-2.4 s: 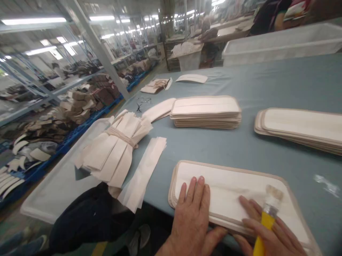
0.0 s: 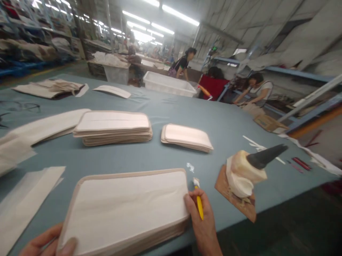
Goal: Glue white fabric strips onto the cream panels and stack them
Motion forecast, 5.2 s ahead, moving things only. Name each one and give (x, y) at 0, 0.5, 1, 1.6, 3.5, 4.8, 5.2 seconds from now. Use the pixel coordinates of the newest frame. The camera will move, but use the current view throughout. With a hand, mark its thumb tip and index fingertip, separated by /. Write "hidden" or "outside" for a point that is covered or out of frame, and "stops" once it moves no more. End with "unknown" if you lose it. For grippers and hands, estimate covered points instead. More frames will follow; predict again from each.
yellow-handled glue brush: (198, 200) (221, 146) (221, 138) (220, 182) hidden hidden hidden
cream panel with beige border: (131, 206) (174, 138) (185, 134) (181, 135) stops
right hand: (187, 196)/(190, 199) (211, 139)/(213, 143) (212, 135)/(214, 135) (232, 180)/(213, 176) unknown

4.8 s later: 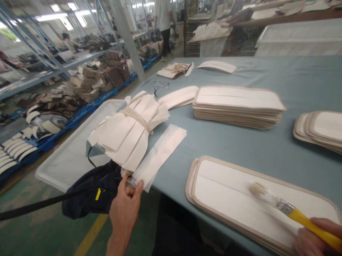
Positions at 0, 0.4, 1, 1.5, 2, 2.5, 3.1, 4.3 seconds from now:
yellow-handled glue brush: hidden hidden (334, 238) (304, 215) (297, 210) (261, 194) (249, 209) (243, 187)
translucent white fabric strip: hidden (156, 153) (162, 162) (178, 166) (178, 169) (175, 170) (175, 170) (174, 167)
left hand: (141, 181)/(130, 176) (137, 176)/(134, 176) (162, 185)/(161, 188) (199, 193)/(202, 204) (200, 181)/(196, 179) (197, 181)/(196, 180) stops

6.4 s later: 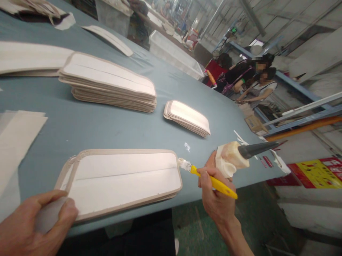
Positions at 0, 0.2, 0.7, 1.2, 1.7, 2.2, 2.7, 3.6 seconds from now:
yellow-handled glue brush: (206, 178) (182, 190) (177, 194) (141, 207) (100, 215) (81, 215) (72, 230) (109, 190)
translucent white fabric strip: hidden hidden hidden hidden outside outside outside (3, 216)
right hand: (205, 170)/(199, 174) (181, 181)/(177, 188) (176, 187)/(171, 194) (140, 199)/(134, 210) (89, 204)/(86, 220) (63, 219)/(70, 217) (44, 244)/(62, 233) (109, 180)/(102, 189)

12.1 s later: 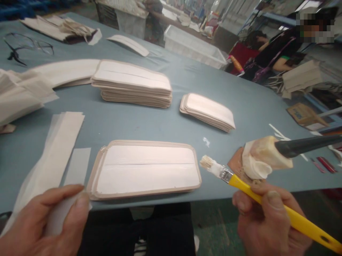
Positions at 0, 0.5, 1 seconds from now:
yellow-handled glue brush: (259, 198) (201, 179) (235, 202)
right hand: (262, 188)/(252, 194) (204, 169)/(195, 178) (234, 195)/(213, 191)

